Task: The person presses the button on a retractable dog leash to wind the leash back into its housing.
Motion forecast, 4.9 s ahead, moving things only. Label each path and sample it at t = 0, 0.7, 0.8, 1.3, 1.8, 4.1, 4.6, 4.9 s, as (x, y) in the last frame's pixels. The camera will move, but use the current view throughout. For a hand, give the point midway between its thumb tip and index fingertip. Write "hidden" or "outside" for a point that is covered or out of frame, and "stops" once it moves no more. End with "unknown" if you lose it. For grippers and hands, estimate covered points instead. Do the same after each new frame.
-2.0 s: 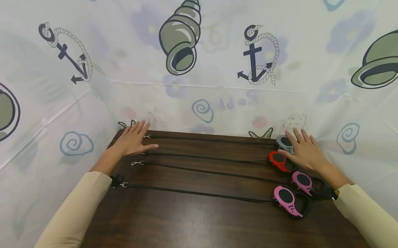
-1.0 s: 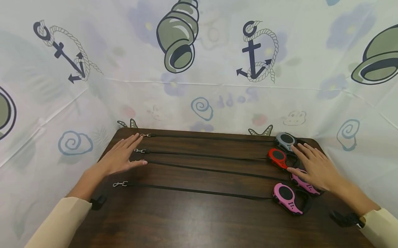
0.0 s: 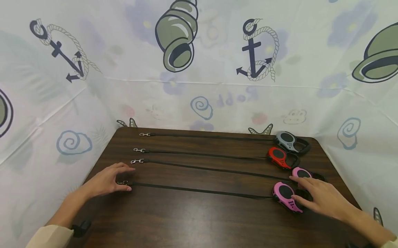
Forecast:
pink retractable dog leash: (288, 197) (288, 197) (288, 197) (288, 195) (287, 198) (298, 167) stops
left hand: (129, 179) (128, 184) (128, 184) (127, 184) (125, 184) (125, 156) (125, 154) (126, 153)
right hand: (285, 188) (282, 198) (282, 198) (281, 198) (281, 200) (300, 158) stops

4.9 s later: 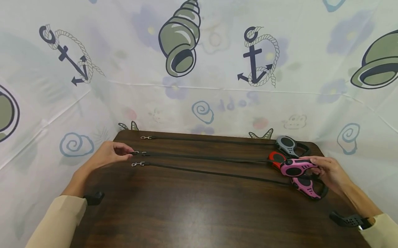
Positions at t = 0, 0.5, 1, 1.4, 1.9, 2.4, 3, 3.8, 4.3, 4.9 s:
pink retractable dog leash: (298, 167) (296, 167) (290, 166) (286, 165) (281, 163) (274, 163) (266, 164) (254, 164) (246, 165) (239, 166)
left hand: (128, 155) (128, 155) (130, 154) (135, 153) (144, 152) (151, 152) (159, 153) (172, 155) (181, 157) (191, 160)
right hand: (301, 158) (296, 158) (287, 162) (283, 161) (278, 158) (272, 158) (264, 159) (251, 159) (243, 159) (237, 160)

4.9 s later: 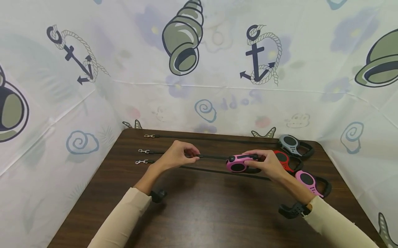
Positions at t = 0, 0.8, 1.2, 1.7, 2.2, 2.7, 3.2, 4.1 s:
pink retractable dog leash: (242, 164) (236, 166) (234, 167) (236, 170) (242, 178) (246, 186) (249, 189) (251, 191)
left hand: (194, 158) (206, 162) (210, 164) (214, 168) (220, 176) (223, 182) (226, 182) (228, 184)
right hand: (239, 158) (233, 161) (231, 163) (232, 164) (238, 171) (243, 176) (244, 180) (248, 183)

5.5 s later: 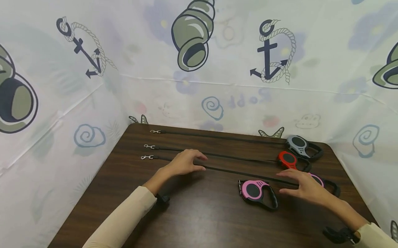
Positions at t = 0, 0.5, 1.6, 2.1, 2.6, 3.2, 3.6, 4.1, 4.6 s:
left hand: (201, 164) (183, 158) (156, 154) (151, 155) stops
right hand: (272, 183) (288, 182) (315, 189) (315, 190) (313, 193) (313, 192) (314, 192) (315, 192) (317, 188)

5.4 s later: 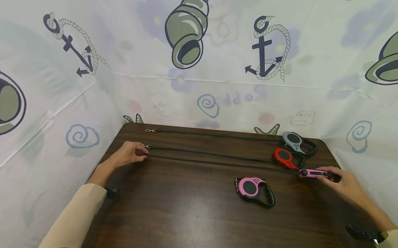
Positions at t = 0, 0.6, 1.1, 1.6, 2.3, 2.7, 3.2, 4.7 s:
pink retractable dog leash: (316, 174) (313, 175) (312, 172) (313, 171) (313, 170) (314, 170) (315, 168) (304, 166)
left hand: (142, 156) (136, 155) (133, 153) (132, 152) (131, 152) (131, 151) (132, 150) (138, 149)
right hand: (311, 172) (311, 169) (315, 165) unknown

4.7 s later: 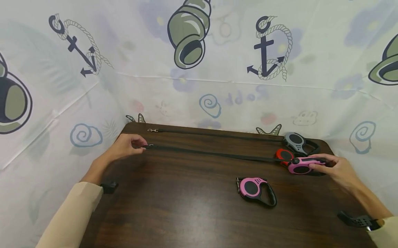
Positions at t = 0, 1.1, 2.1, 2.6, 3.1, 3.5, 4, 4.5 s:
pink retractable dog leash: (306, 166) (294, 163) (281, 161) (276, 160) (271, 159) (268, 159) (261, 158) (256, 158)
left hand: (140, 148) (148, 148) (158, 147) (163, 146) (165, 147) (167, 147) (172, 148) (178, 149)
right hand: (304, 161) (292, 158) (279, 155) (274, 155) (269, 154) (264, 154) (258, 153) (253, 153)

